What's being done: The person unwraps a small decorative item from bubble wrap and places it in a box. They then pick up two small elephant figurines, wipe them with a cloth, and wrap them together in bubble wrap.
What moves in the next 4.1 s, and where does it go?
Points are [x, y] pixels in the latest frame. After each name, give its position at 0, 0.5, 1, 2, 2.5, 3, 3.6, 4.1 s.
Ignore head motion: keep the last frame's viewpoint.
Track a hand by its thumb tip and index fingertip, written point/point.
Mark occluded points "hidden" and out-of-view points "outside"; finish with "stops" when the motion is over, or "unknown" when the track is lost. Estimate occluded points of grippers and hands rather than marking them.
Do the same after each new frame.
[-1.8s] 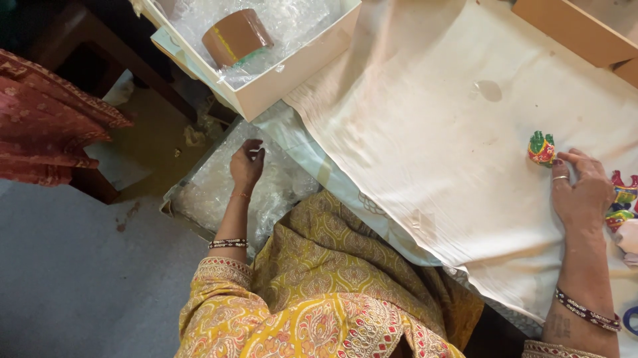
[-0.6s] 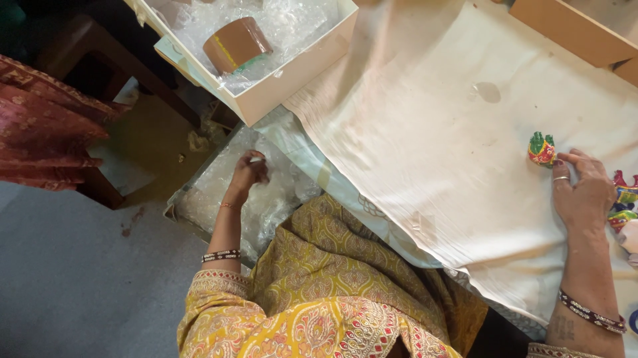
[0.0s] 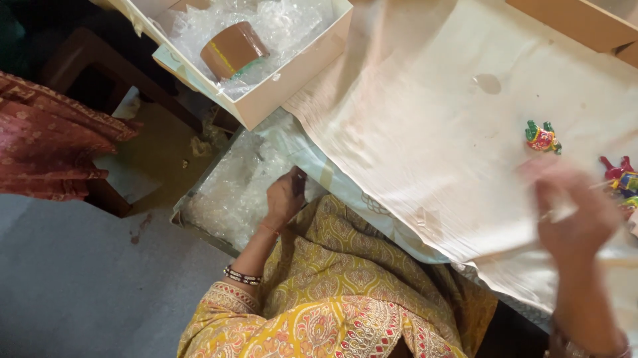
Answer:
thin clear bubble wrap piece: hidden [297, 184] [302, 187] [290, 187] [288, 190] [294, 200] [302, 214] [284, 210]
left hand: [302, 183]/[302, 175] [309, 177]/[307, 169] [305, 176]/[299, 164] [276, 159]/[272, 161] [258, 160]/[249, 140] [281, 182]/[278, 165] [266, 166]/[265, 160] [249, 173]/[299, 171]
right hand: [541, 171]/[535, 175] [324, 215]/[316, 197] [323, 207]/[320, 190] [321, 201]/[312, 200] [318, 203]/[312, 200] [315, 207]/[311, 210] [317, 244]/[301, 224] [325, 215]/[324, 194]

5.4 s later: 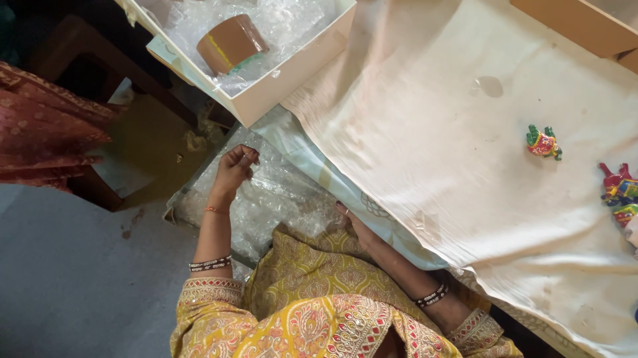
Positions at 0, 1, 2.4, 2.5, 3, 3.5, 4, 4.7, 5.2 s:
left hand: [255, 153]/[256, 158] [232, 167]/[228, 145] [260, 191]/[243, 186] [258, 176]/[250, 174] [265, 172]/[265, 168] [297, 205]/[298, 198] [288, 206]/[288, 198] [233, 152]/[231, 154] [249, 172]/[237, 169]
right hand: [339, 206]/[339, 210] [341, 204]/[334, 198] [341, 205]/[333, 204] [341, 204]/[333, 204] [342, 205]/[333, 204] [325, 219]/[315, 206] [325, 219]/[317, 213] stops

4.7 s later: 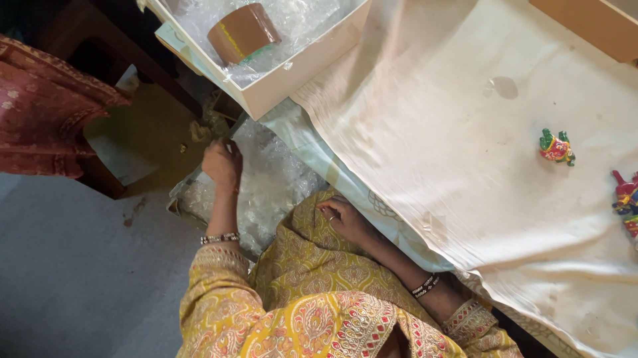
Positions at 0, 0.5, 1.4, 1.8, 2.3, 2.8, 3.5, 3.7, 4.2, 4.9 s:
left hand: [234, 143]/[232, 145] [249, 164]/[237, 160] [273, 176]/[265, 185] [252, 163]/[229, 149] [254, 170]/[250, 169] [276, 203]/[281, 190] [267, 177]/[262, 171] [267, 183]/[261, 175] [260, 141]/[249, 134] [272, 159]/[274, 155]

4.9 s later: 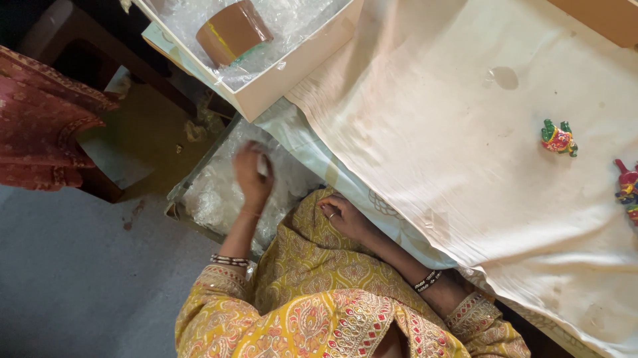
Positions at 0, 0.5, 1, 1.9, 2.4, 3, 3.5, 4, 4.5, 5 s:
crumpled bubble wrap sheet: hidden hidden hidden [297, 180] [312, 195] [308, 250] [524, 161] [527, 157] [540, 152] [574, 168]
left hand: [267, 159]/[269, 154] [260, 152]/[255, 151] [267, 151]/[262, 148] [294, 166]/[297, 164] [312, 175]/[315, 172] [295, 186]/[290, 177] [340, 204]/[351, 194] [576, 139]/[545, 141] [551, 115]/[552, 111] [575, 145]/[604, 122]
right hand: [324, 209]/[319, 206] [324, 209]/[319, 204] [324, 209]/[319, 205] [325, 207]/[318, 195] [327, 198]/[322, 190] [340, 272]/[321, 251] [576, 164]/[592, 139] [575, 151]/[591, 137] [585, 157]/[592, 154] [610, 159]/[613, 160]

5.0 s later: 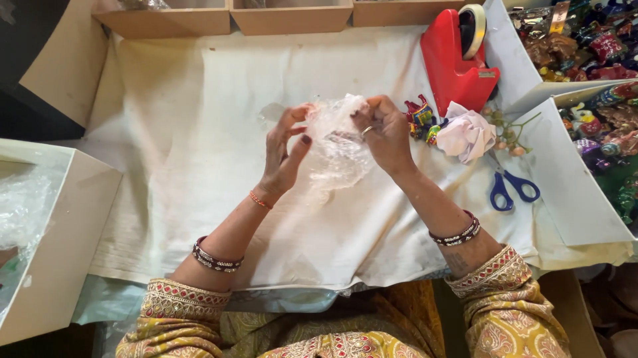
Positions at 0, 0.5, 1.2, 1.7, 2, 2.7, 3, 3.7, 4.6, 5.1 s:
crumpled bubble wrap sheet: [336, 142] [319, 156] [326, 158] [321, 158] [320, 150] [327, 140] [326, 157] [328, 137] [342, 153] [338, 141]
left hand: [311, 135]/[311, 108] [285, 111]/[290, 123] [311, 123]/[309, 126] [303, 116]/[295, 132] [288, 110]/[292, 117] [283, 112]/[289, 101] [318, 139]/[314, 119] [295, 117]/[276, 106] [335, 155]/[325, 120] [297, 114]/[298, 120]
right hand: [354, 115]/[358, 113] [327, 143]/[332, 122] [340, 129]/[344, 133] [339, 130]/[340, 134] [348, 121]/[349, 122] [366, 107]/[363, 124] [337, 143]/[338, 128] [369, 109]/[362, 123] [355, 121]/[356, 117] [379, 97]/[380, 103]

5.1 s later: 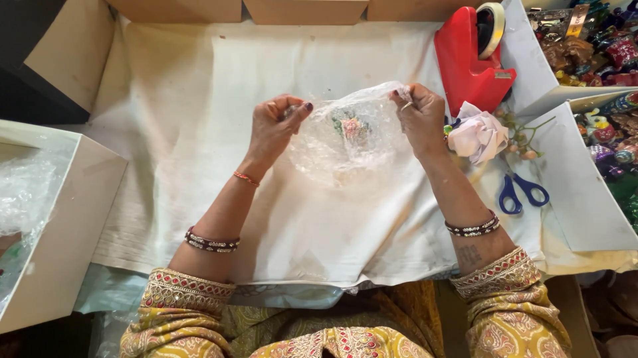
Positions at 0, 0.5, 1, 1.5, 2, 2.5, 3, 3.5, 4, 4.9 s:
crumpled bubble wrap sheet: [349, 134] [346, 101] [354, 109] [342, 129] [335, 133] [344, 135] [351, 138] [346, 144] [343, 144] [343, 151]
left hand: [310, 105]/[309, 111] [294, 96]/[290, 104] [292, 107]/[291, 110] [336, 133]/[334, 102] [326, 123]/[302, 81] [329, 125]/[319, 96] [335, 134]/[332, 120] [327, 129]/[326, 128] [333, 130]/[332, 128] [325, 124]/[329, 125]
right hand: [393, 92]/[394, 97] [430, 79]/[393, 91] [413, 84]/[407, 84] [363, 118]/[363, 130] [367, 116]/[366, 134] [369, 125]/[348, 115] [350, 132]/[350, 131] [343, 140]/[348, 135] [340, 140]/[345, 131] [345, 145]/[343, 148]

